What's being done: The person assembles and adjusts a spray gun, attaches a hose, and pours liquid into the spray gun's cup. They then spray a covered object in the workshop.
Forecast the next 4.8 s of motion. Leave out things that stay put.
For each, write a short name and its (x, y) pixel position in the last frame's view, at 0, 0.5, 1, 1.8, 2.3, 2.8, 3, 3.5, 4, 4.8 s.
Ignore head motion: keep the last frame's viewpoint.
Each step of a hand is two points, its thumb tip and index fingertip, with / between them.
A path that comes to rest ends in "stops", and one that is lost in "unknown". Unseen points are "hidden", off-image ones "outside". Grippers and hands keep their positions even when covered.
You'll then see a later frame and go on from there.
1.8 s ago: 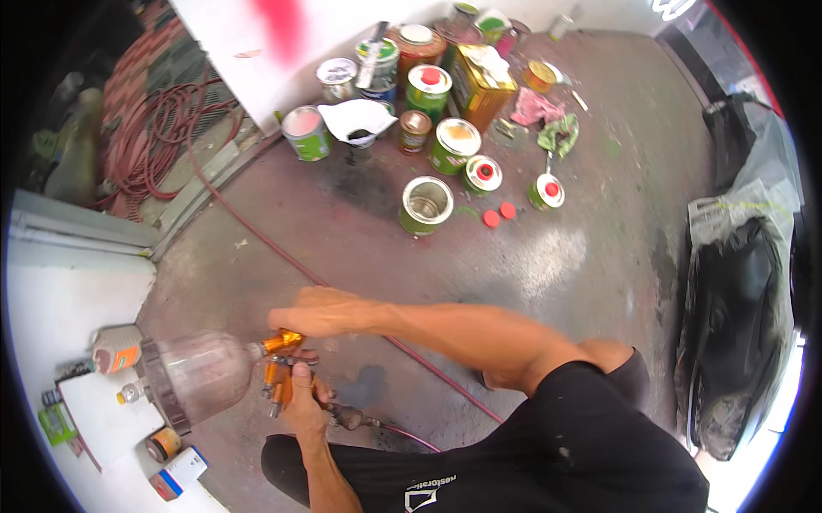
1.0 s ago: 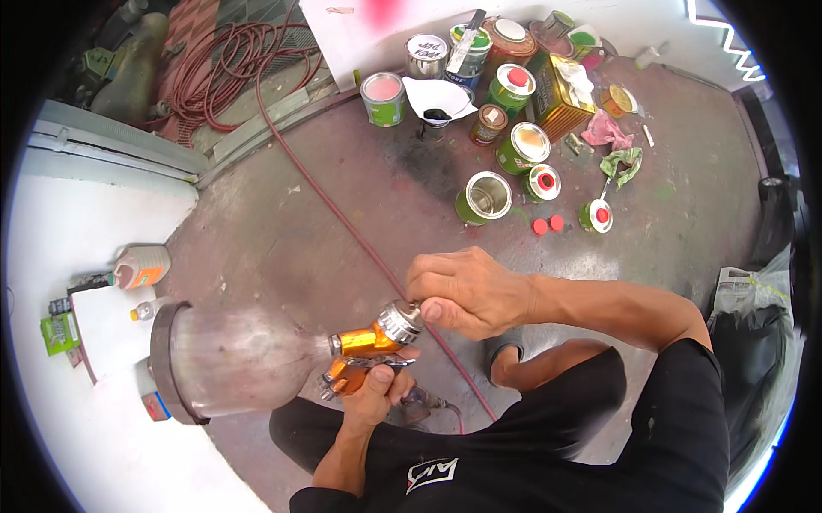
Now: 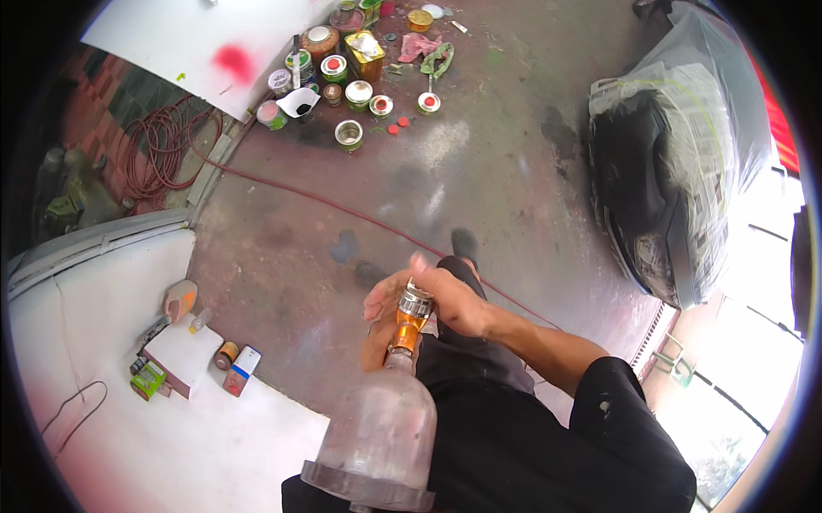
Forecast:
orange spray gun with translucent cup: (398, 366) (433, 409) (377, 435) (277, 442) (432, 448) (578, 458) (592, 471) (620, 453) (610, 445) (577, 431)
round plastic cup lid with vent: (366, 490) (398, 509) (373, 490) (228, 476) (393, 506) (564, 472) (592, 473) (627, 454) (629, 449) (571, 401)
red air hose: (360, 215) (360, 215) (360, 215) (536, 376) (579, 385) (594, 414) (604, 427) (602, 438) (599, 430) (563, 415)
left hand: (418, 340)/(405, 316) (453, 385)/(441, 360) (402, 418)/(386, 406) (306, 433)/(312, 425) (448, 447)/(443, 421) (561, 458)/(576, 437) (584, 472)/(607, 451) (619, 454)/(623, 464) (631, 449)/(627, 444) (576, 399)/(568, 396)
right hand: (415, 260)/(374, 303) (448, 343)/(427, 366) (475, 383)/(443, 367) (490, 438)/(481, 435) (487, 473)/(480, 469) (563, 481)/(584, 476) (589, 471)/(601, 475) (626, 443)/(627, 451) (614, 437)/(607, 451) (580, 428)/(573, 434)

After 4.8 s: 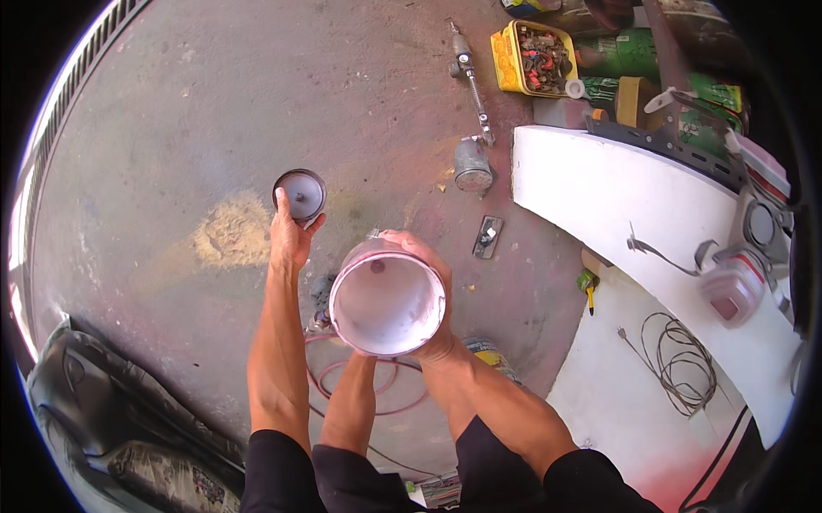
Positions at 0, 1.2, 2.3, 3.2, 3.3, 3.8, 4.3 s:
orange spray gun with translucent cup: (383, 292) (198, 113) (272, 142) (268, 137) (263, 130) (274, 135) (265, 137)
round plastic cup lid with vent: (299, 195) (317, 188) stops
silver spray gun with metal cup: (479, 135) (479, 135) (479, 135) (492, 144) (491, 143) (479, 150) (469, 150)
paint-stained metal cup lid: (474, 181) (474, 181) (474, 181) (499, 194) (500, 196) (501, 207) (495, 197)
red air hose: (392, 385) (313, 364) (308, 339) hidden hidden hidden hidden
left hand: (279, 189)/(301, 190) (212, 158)/(206, 165) (279, 185)/(281, 168) (290, 172)/(271, 152) (283, 170)/(273, 157) (277, 177)/(268, 176) (274, 175)/(261, 179)
right hand: (361, 342)/(410, 247) (448, 298)/(460, 284) (460, 215)/(504, 203) (476, 190)/(508, 184) (479, 192)/(508, 186) (473, 210)/(508, 190) (464, 213)/(503, 175)

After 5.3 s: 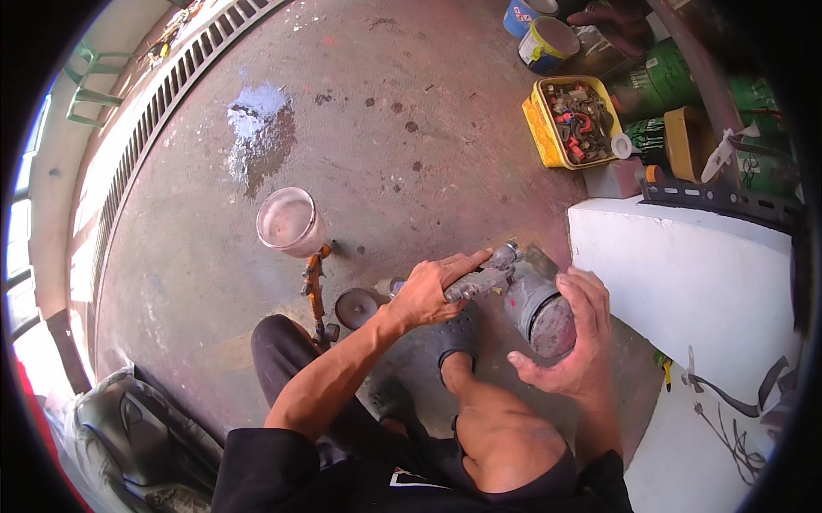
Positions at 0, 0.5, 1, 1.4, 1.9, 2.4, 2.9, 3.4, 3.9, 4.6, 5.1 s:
orange spray gun with translucent cup: (306, 254) (306, 254) (306, 254) (306, 254) (288, 247) (264, 285) (254, 314) (256, 322) (268, 318) (275, 311) (267, 318)
silver spray gun with metal cup: (503, 285) (488, 294) (365, 286) (198, 262) (164, 260) (205, 277) (175, 322) (153, 342) (156, 349) (171, 379) (158, 407)
paint-stained metal cup lid: (555, 326) (591, 342) (538, 241) (511, 234) stops
red air hose: hidden hidden hidden hidden (313, 375) (291, 394) (298, 409) (320, 409) (337, 407) (350, 403) (353, 400)
left hand: (464, 296)/(491, 252) (439, 305)/(461, 256) (351, 298)/(341, 255) (230, 283)/(233, 285) (189, 292)/(191, 273) (190, 322)/(184, 292) (155, 368)/(135, 334) (140, 393)/(104, 360) (153, 429)/(114, 388) (157, 438)/(147, 438) (145, 441)/(136, 458)
right hand: (523, 342)/(565, 278) (586, 402)/(565, 293) (563, 224)/(532, 218) (484, 237)/(525, 210) (287, 259)/(296, 195) (290, 310)/(282, 224) (282, 335)/(261, 246) (272, 342)/(254, 255) (272, 341)/(258, 254) (271, 345)/(260, 255) (266, 350)/(259, 259)

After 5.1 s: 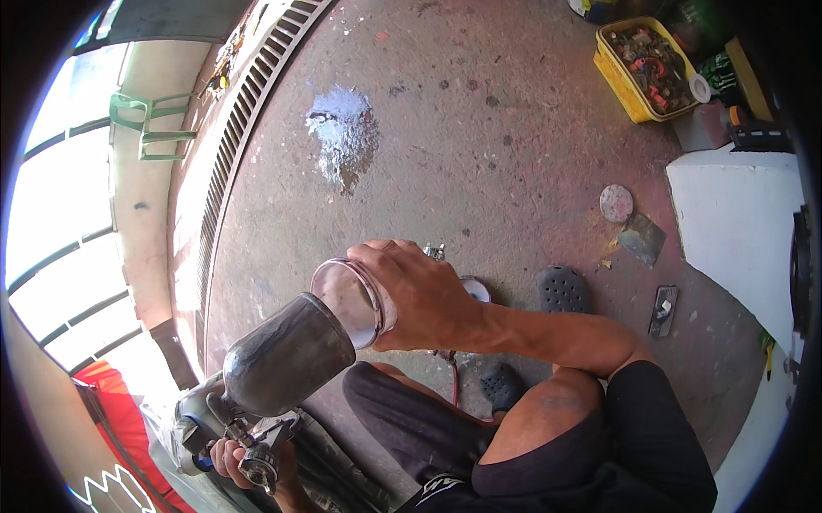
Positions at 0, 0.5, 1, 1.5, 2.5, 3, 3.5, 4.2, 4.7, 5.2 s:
orange spray gun with translucent cup: (365, 305) (363, 307) (362, 310) (361, 312) (366, 311) (462, 283) (550, 287) (548, 283) (555, 290) (563, 288)
silver spray gun with metal cup: (257, 395) (245, 418) (236, 439) (235, 456) (239, 426) (295, 237) (514, 96) (545, 100) (561, 120) (625, 154)
red air hose: (455, 385) (456, 383) (455, 385) (455, 386) (454, 386) (458, 388) (474, 375) (478, 368) (484, 368) (499, 364)
left hand: (240, 426)/(227, 440) (234, 445)/(220, 464) (239, 446)/(221, 463) (242, 450)/(221, 465) (255, 455)/(223, 462) (316, 311)/(273, 268) (484, 139)/(487, 92) (524, 136)/(521, 90) (531, 151)/(539, 109) (585, 156)/(623, 136)

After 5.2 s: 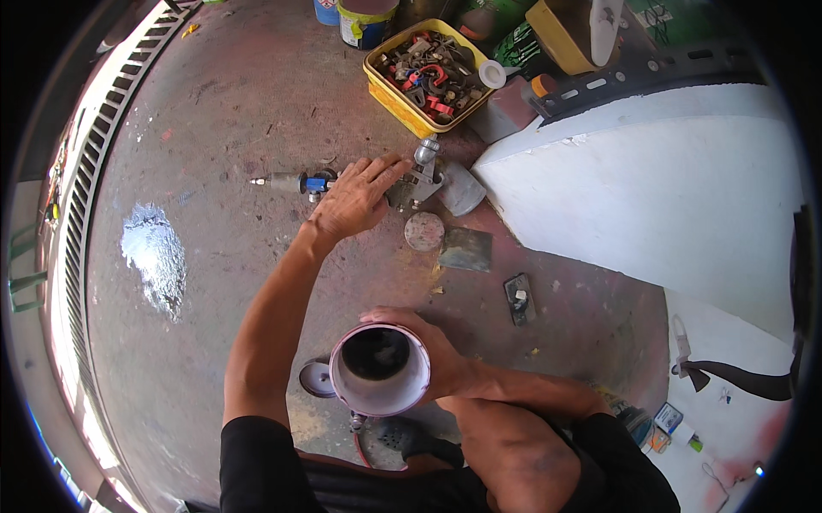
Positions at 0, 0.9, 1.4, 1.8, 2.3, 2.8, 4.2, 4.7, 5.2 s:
orange spray gun with translucent cup: (378, 368) (368, 363) (305, 381) (238, 410) (234, 408) (206, 416) (208, 444) (205, 439) (172, 390)
round plastic cup lid with vent: (317, 378) (317, 378) (317, 378) (317, 378) (218, 369) outside (161, 458) (149, 455) (101, 389)
red air hose: (360, 451) (361, 447) (368, 447) (364, 451) hidden hidden outside stops
left hand: (376, 199)/(409, 162) (290, 286)/(288, 217) (353, 400)/(350, 388) (274, 415)/(265, 397) (270, 437)/(260, 427) (247, 441)/(208, 427) (269, 425)/(219, 407) (258, 405)/(207, 396) (226, 406)/(192, 399)
right hand: (385, 415)/(372, 316) (374, 409)/(362, 312) (315, 440)/(262, 334) (348, 386)/(288, 356) (200, 372)/(198, 286) outside (209, 490)/(122, 461) (176, 483)/(115, 472) unknown

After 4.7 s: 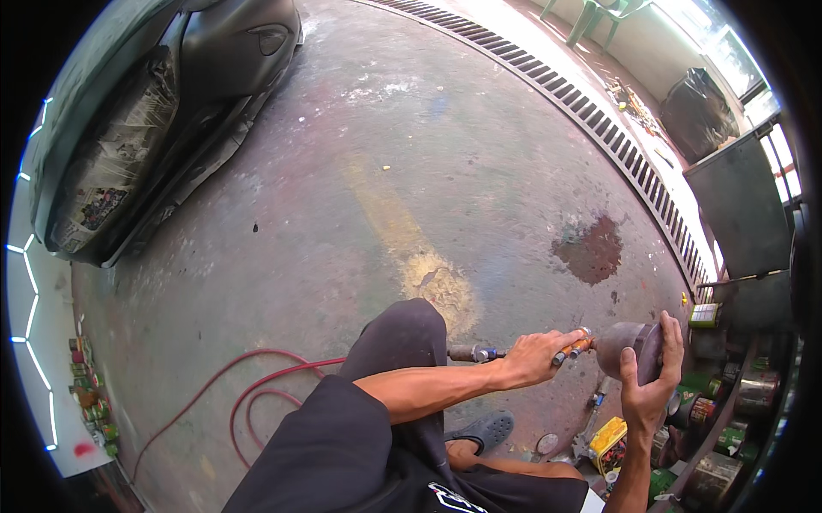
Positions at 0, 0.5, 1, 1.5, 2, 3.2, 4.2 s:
orange spray gun with translucent cup: (596, 346) (602, 311) (539, 205) (608, 183) (609, 113) hidden hidden
round plastic cup lid with vent: (649, 353) (661, 308) (593, 195) (688, 175) (689, 90) hidden hidden
red air hose: (257, 372) (257, 372) (257, 372) (257, 372) (257, 372) (396, 398) (588, 125)
left hand: (558, 361)/(582, 330) (568, 337)/(577, 303) (539, 239)/(516, 206) (614, 252)/(571, 202) (543, 195)/(556, 208) (440, 358)/(410, 369) (571, 23)/(597, 46)
right hand: (634, 356)/(668, 314) (669, 326)/(712, 288) (657, 273)/(638, 283) (575, 215)/(556, 197) (604, 124)/(570, 145) unknown

